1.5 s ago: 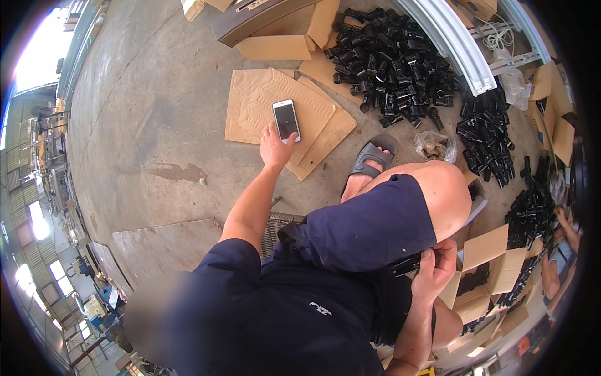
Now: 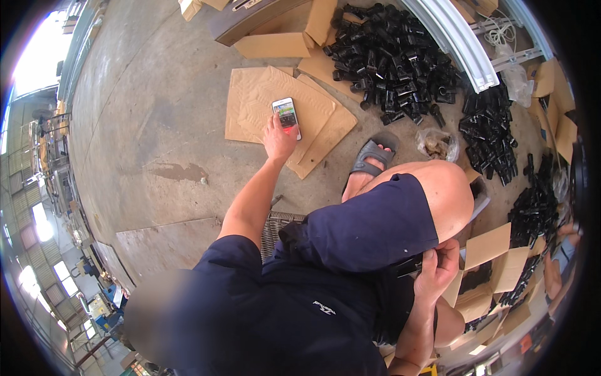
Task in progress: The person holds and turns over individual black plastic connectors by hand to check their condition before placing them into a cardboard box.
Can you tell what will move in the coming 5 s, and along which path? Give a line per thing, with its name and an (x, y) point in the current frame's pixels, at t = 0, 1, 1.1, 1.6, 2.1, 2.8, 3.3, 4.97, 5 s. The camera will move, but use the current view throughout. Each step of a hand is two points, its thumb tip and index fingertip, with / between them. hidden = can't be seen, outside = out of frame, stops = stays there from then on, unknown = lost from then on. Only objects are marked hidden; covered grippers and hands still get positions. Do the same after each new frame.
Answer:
black plastic connector: (409, 267) hidden hidden (506, 297) (501, 285) (504, 275) (502, 280) (509, 283) (505, 280)
right hand: (429, 247)/(436, 245) (504, 271)/(508, 260) (516, 284)/(519, 273) (522, 312)/(524, 297) (518, 296)/(519, 284) (523, 284)/(523, 272) (521, 291)/(522, 277) (524, 281)/(524, 273) (520, 279)/(519, 272)

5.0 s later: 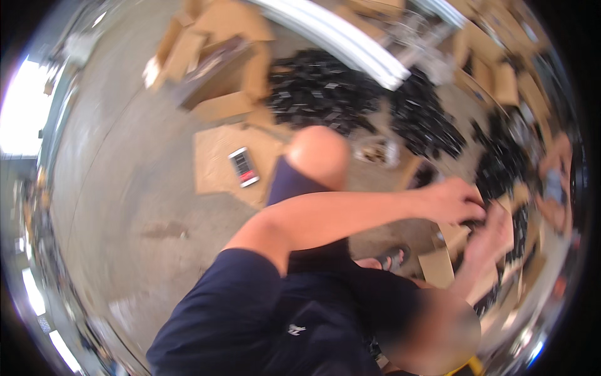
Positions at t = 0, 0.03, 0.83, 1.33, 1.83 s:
black plastic connector: (477, 214) (471, 215) (461, 194) (460, 202) (469, 128)
left hand: (481, 216)/(476, 215) (476, 217)/(472, 215) (451, 200)/(456, 191) (445, 211)/(459, 195) (462, 138)/(462, 100)
right hand: (495, 205)/(492, 200) (489, 206)/(486, 203) (464, 207)/(476, 193) (467, 208)/(474, 195) (436, 173)/(435, 174)

